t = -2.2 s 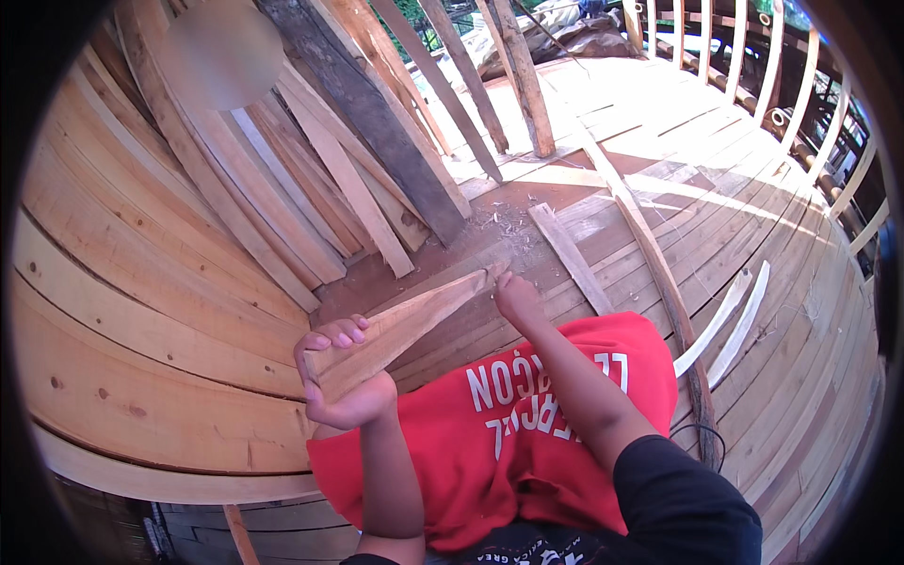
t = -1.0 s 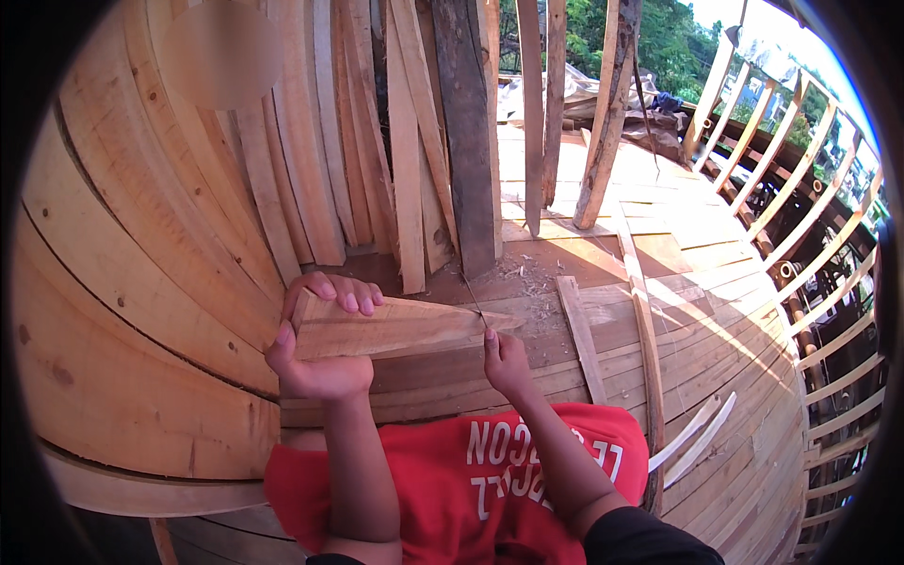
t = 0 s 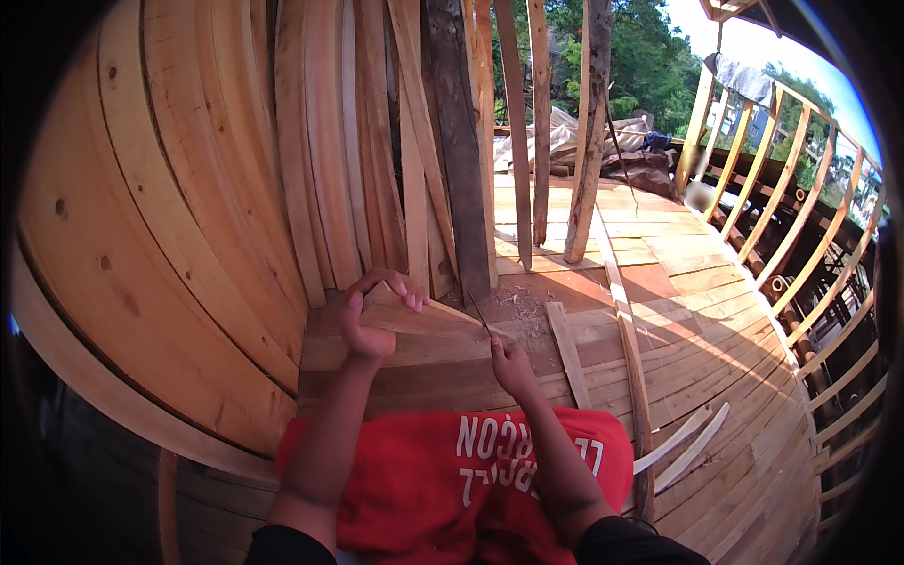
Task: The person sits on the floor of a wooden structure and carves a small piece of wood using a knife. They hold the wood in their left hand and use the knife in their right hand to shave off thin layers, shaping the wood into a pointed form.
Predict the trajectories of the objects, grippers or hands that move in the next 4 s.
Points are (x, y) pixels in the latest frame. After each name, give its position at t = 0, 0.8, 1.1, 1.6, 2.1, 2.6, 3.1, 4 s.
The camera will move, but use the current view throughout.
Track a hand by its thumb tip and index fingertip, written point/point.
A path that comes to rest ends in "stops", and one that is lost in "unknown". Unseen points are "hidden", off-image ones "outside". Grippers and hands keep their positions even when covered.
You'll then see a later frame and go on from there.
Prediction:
tapered wooden piece: (424, 325) (401, 306) (449, 310) (434, 318) (447, 319) (442, 317) (426, 306) (435, 327)
thin-bladed knife: (482, 319) (469, 324) (514, 336) (462, 321) (489, 323) (507, 327) (485, 323) (484, 332)
left hand: (356, 294)/(397, 293) (322, 294)/(358, 285) (369, 317)/(418, 309) (355, 311)/(388, 291) (374, 321)/(415, 298) (383, 321)/(433, 305) (361, 298)/(401, 278) (367, 325)/(411, 303)
right hand: (494, 337)/(497, 364) (479, 340)/(478, 363) (525, 343)/(519, 363) (492, 337)/(484, 354) (505, 338)/(500, 356) (522, 341)/(519, 356) (500, 336)/(496, 356) (497, 337)/(496, 356)

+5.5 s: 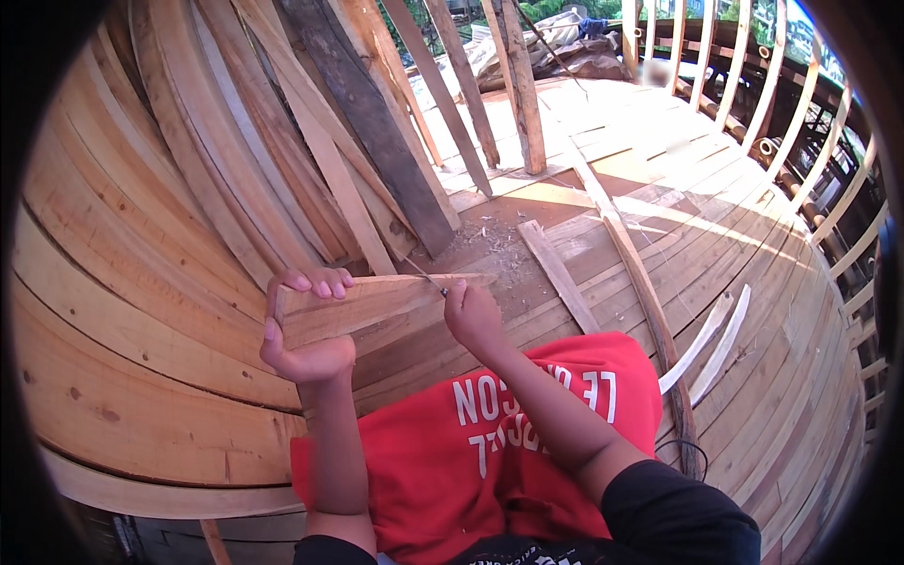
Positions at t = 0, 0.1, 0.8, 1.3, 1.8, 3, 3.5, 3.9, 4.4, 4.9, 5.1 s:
tapered wooden piece: (367, 301) (364, 291) (340, 310) (339, 320) (342, 314) (339, 312) (354, 296) (353, 299) (367, 299) stops
thin-bladed knife: (428, 277) (424, 269) (460, 283) (446, 276) (420, 281) (426, 280) (423, 277) (421, 276) (416, 283) (403, 280) (481, 279)
left hand: (264, 326)/(302, 289) (256, 309)/(299, 277) (259, 332)/(299, 301) (269, 340)/(317, 305) (257, 335)/(290, 304) (247, 342)/(280, 307) (245, 330)/(262, 295) (247, 335)/(262, 298) (267, 345)/(281, 308) (256, 341)/(266, 306) (253, 335)/(267, 302)
right hand: (456, 282)/(454, 304) (468, 280)/(467, 302) (478, 288)/(482, 302) (466, 289)/(473, 305) (450, 285)/(456, 310) (466, 285)/(470, 308) (452, 284)/(455, 312) (450, 283)/(454, 312) (454, 283)/(457, 313) (455, 283)/(458, 310) (487, 280)/(488, 300)

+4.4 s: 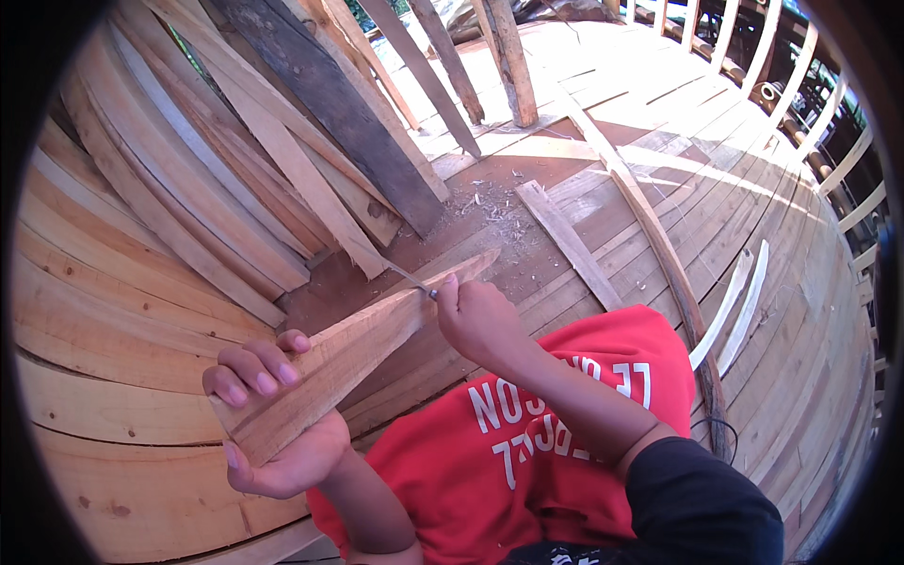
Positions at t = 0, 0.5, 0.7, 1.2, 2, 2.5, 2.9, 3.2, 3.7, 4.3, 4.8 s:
tapered wooden piece: (346, 353) (346, 342) (346, 336) (320, 356) (271, 364) (289, 348) (314, 350) (332, 333) (338, 345) (341, 366) (359, 357)
thin-bladed knife: (411, 278) (394, 276) (487, 259) (418, 271) (429, 260) (441, 274) (412, 277) (412, 272) (411, 268) (391, 279) (417, 277)
left hand: (232, 454)/(236, 393) (222, 439)/(222, 384) (216, 430)/(221, 379) (214, 439)/(221, 381) (202, 426)/(223, 362) (199, 409)/(216, 352) (211, 417)/(218, 364) (202, 403)/(209, 358) (214, 427)/(223, 368) (230, 442)/(241, 377) (235, 431)/(243, 378)
right hand: (458, 275)/(465, 306) (458, 272)/(465, 300) (495, 260)/(498, 282) (458, 274)/(468, 298) (463, 272)/(472, 298) (457, 274)/(465, 301) (447, 274)/(455, 304) (451, 273)/(458, 297) (453, 271)/(459, 297) (447, 278)/(455, 305) (458, 281)/(461, 305)

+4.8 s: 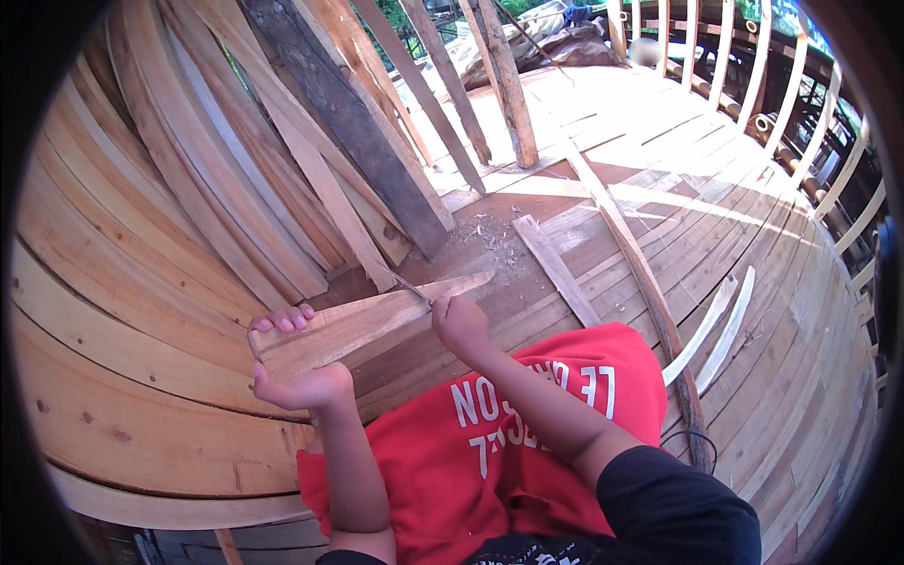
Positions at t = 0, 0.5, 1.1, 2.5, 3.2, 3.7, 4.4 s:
tapered wooden piece: (356, 323) (382, 333) (391, 343) (335, 313) stops
thin-bladed knife: (411, 288) (477, 283) (441, 283) (413, 286) (410, 282) (408, 289) (442, 280)
left hand: (255, 365)/(269, 329) (279, 386)/(296, 346) (298, 404)/(314, 356) (234, 354)/(245, 322) (236, 354)/(245, 321) (237, 369)/(252, 331) (227, 352)/(241, 324)
right hand: (443, 292)/(447, 315) (489, 286)/(489, 304) (472, 289)/(475, 305) (444, 284)/(449, 310) (443, 283)/(450, 308) (441, 288)/(450, 315) (469, 281)/(474, 304)

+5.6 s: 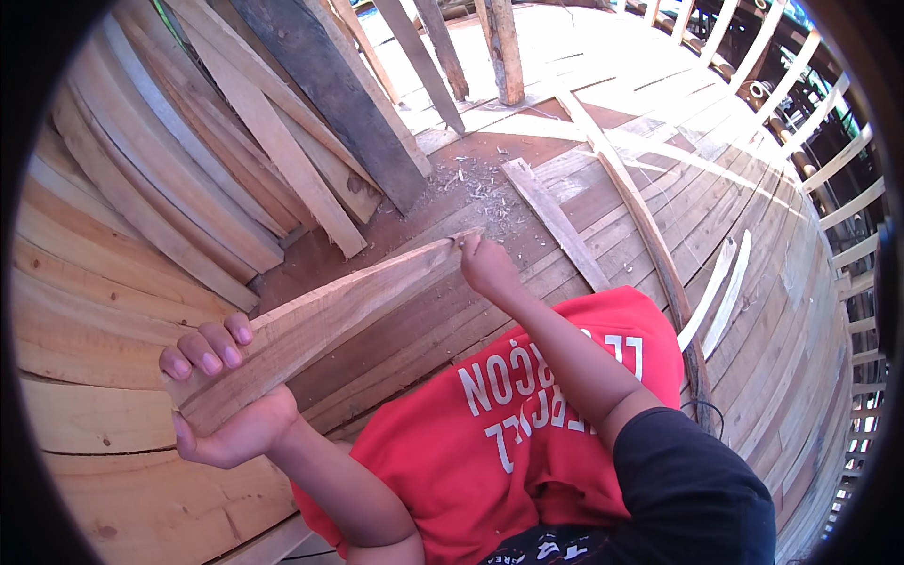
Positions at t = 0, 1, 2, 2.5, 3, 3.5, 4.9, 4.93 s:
tapered wooden piece: (314, 322) (345, 331) (312, 332) (302, 339) (301, 336) (302, 335) (298, 366) (299, 369)
thin-bladed knife: (453, 239) (455, 247) (403, 267) (393, 271) (425, 255) (473, 235) (392, 267) (382, 274)
left hand: (177, 426)/(183, 375) (177, 396)/(211, 407) (176, 386)/(201, 391) (171, 385)/(199, 394) (175, 382)/(201, 387) (173, 382)/(202, 387) (182, 424)/(227, 427) (185, 429)/(232, 431)
right hand: (471, 241)/(475, 262) (470, 258)/(472, 283) (446, 265)/(452, 286) (440, 266)/(450, 287) (451, 260)/(462, 280) (484, 242)/(490, 262) (434, 267)/(452, 294) (430, 272)/(451, 299)

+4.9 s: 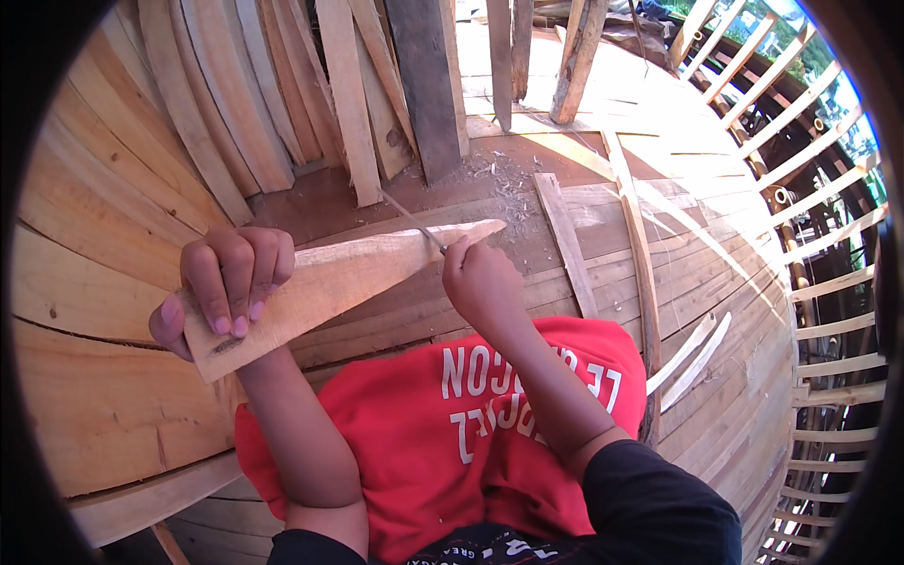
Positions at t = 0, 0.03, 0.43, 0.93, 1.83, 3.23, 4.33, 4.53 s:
tapered wooden piece: (332, 281) (334, 284) (339, 284) (352, 299) (347, 278) (340, 279) (352, 288) (344, 280)
thin-bladed knife: (418, 226) (406, 229) (390, 233) (415, 224) (477, 229) (432, 216) (448, 227) (458, 230)
left hand: (164, 305)/(216, 327) (167, 313)/(221, 334) (171, 318)/(228, 339) (181, 337)/(249, 352) (171, 304)/(230, 330) (170, 305)/(226, 328) (184, 344)/(241, 354) (174, 335)/(233, 346)
right hand: (461, 240)/(464, 272) (457, 243)/(462, 277) (444, 254)/(449, 290) (469, 236)/(467, 272) (495, 227)/(493, 253) (486, 231)/(485, 257) stops

